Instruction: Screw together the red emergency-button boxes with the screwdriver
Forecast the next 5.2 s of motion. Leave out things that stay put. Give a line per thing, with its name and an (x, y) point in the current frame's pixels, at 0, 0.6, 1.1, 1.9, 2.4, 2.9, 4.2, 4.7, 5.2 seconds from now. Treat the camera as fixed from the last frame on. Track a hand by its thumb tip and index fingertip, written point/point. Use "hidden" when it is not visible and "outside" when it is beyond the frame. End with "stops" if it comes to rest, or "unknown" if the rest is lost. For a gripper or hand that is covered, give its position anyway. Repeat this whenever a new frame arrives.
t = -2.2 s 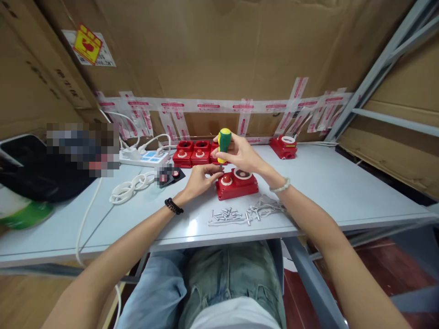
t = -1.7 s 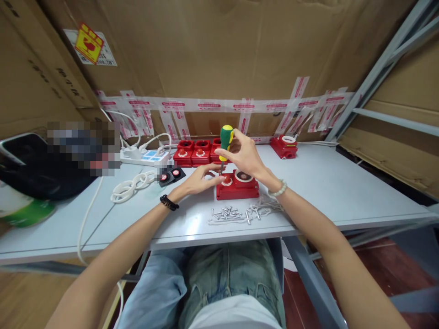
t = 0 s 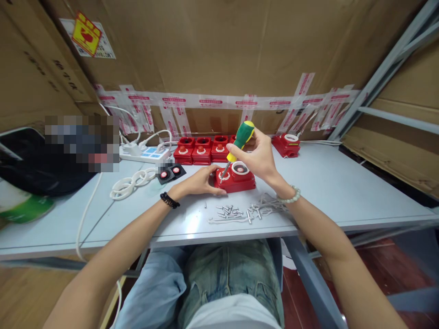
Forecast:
green and yellow screwdriver: (237, 146) (233, 150) (232, 151) (231, 150) (225, 149) (221, 150) (224, 150) (224, 151) (220, 153)
left hand: (227, 194)/(224, 175) (203, 202)/(198, 189) (215, 207)/(214, 209) (215, 205)/(219, 206) (226, 172)/(218, 164) (225, 170)/(217, 167) (227, 176)/(222, 177) (226, 175)/(222, 179) (226, 176)/(219, 181)
right hand: (227, 145)/(239, 142) (219, 153)/(234, 148) (219, 153)/(234, 147) (218, 154)/(232, 146) (209, 153)/(219, 128) (208, 151)/(216, 129) (210, 157)/(222, 148) (210, 160)/(217, 152) (205, 159)/(219, 155)

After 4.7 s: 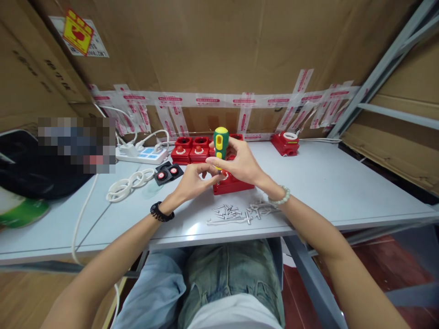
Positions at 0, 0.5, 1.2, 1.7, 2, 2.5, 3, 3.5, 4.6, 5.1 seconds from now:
green and yellow screwdriver: (220, 151) (216, 153) (220, 151) (218, 153) (215, 154) (224, 154) (267, 149) (314, 144) (284, 157) (281, 149)
red emergency-button box with white ring: (233, 182) (233, 182) (233, 182) (233, 182) (232, 182) (233, 181) (231, 180) (219, 179) (215, 181) (215, 181)
left hand: (223, 175)/(220, 179) (223, 176)/(217, 181) (225, 177)/(217, 180) (225, 186)/(221, 178) (225, 187)/(222, 178) (226, 187)/(223, 180) (223, 187)/(216, 182) (222, 180)/(218, 178) (267, 165)/(264, 151) (243, 163)/(244, 165)

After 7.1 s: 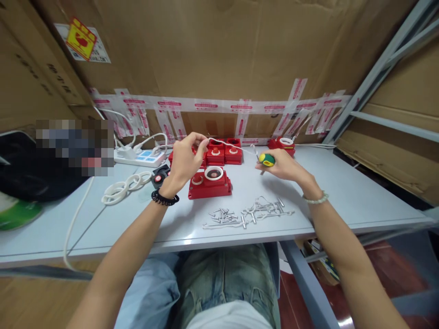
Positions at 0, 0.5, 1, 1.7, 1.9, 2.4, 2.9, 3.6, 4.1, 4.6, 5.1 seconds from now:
green and yellow screwdriver: (269, 161) (273, 176) (275, 154) (267, 150) (266, 150) (268, 150) (269, 149) (268, 151) (280, 145) (268, 158) (267, 158)
white cord with small metal hammer: (239, 149) (237, 174) (248, 185) stops
left hand: (208, 140)/(207, 144) (214, 151)/(213, 153) (233, 170)/(225, 170) (226, 157)/(224, 155) (226, 156)/(223, 154) (226, 158)/(223, 155) (225, 155)/(220, 151) (226, 153)/(218, 150) (227, 175)/(224, 151) (219, 182)/(223, 158) (219, 185)/(224, 163)
right hand: (255, 169)/(265, 168) (267, 186)/(271, 182) (261, 142)/(267, 153) (266, 143)/(270, 144) (267, 143)/(270, 145) (269, 143)/(272, 144) (271, 142)/(274, 144) (265, 146)/(270, 146) (277, 143)/(280, 141) (265, 153)/(267, 154) (264, 154)/(266, 153)

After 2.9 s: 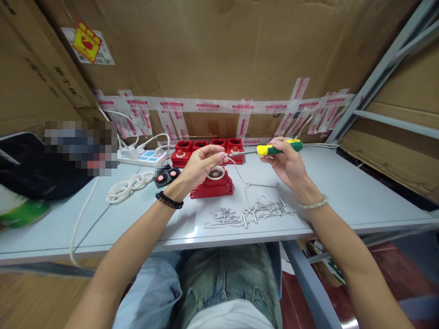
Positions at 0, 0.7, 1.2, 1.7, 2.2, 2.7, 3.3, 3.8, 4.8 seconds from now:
green and yellow screwdriver: (270, 149) (269, 151) (282, 145) (269, 158) (268, 157) (266, 159) (267, 159) (257, 165) (252, 176)
left hand: (226, 154)/(222, 151) (228, 153)/(220, 150) (228, 174)/(226, 151) (220, 182)/(224, 158) (221, 185)/(225, 162) (221, 185)/(225, 163) (221, 185)/(225, 164) (219, 187)/(222, 169) (219, 188)/(224, 186)
right hand: (272, 141)/(275, 144) (266, 146)/(271, 146) (278, 142)/(281, 141) (266, 153)/(268, 153) (265, 153)/(267, 153) (263, 155)/(266, 154) (264, 155)/(266, 154) (255, 163)/(263, 157) (253, 171)/(259, 172)

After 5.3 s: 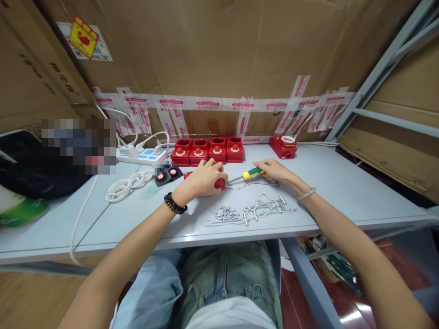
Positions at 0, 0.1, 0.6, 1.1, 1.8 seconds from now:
green and yellow screwdriver: (251, 174) (251, 174) (251, 174) (251, 174) (262, 158)
right hand: (252, 164)/(261, 171) (252, 163)/(261, 170) (253, 165)/(259, 173) (254, 169)/(263, 173) (268, 148)/(273, 156)

